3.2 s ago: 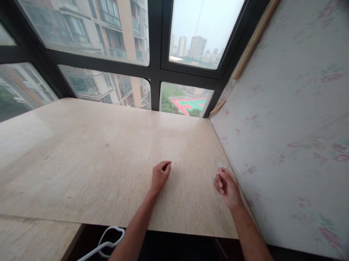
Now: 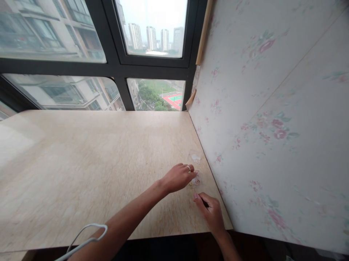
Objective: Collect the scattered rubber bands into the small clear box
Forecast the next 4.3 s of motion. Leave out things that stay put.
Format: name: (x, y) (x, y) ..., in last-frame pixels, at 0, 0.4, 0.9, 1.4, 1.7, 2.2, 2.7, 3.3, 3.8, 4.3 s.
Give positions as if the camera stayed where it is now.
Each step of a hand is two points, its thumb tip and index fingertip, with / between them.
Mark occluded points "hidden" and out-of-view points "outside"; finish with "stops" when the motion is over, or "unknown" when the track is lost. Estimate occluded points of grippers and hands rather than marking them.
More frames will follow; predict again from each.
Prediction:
clear plastic lid with white label: (195, 157) (195, 157) (191, 157) (183, 163) (180, 171) (193, 178) stops
left hand: (195, 177)/(195, 179) (172, 180)/(175, 179) (168, 180)/(172, 181) (169, 186)/(161, 158) (175, 183)/(171, 157) (197, 190)/(191, 166) (195, 189)/(191, 169) (193, 188)/(190, 170) (189, 189)/(188, 167) (190, 191)/(188, 168)
right hand: (196, 197)/(199, 209) (202, 187)/(200, 187) (189, 163)/(189, 151) (192, 155)/(173, 158) (191, 161)/(175, 162) (195, 185)/(197, 164) (199, 184)/(195, 168) (200, 186)/(195, 172) (200, 185)/(193, 166) (201, 187)/(192, 170)

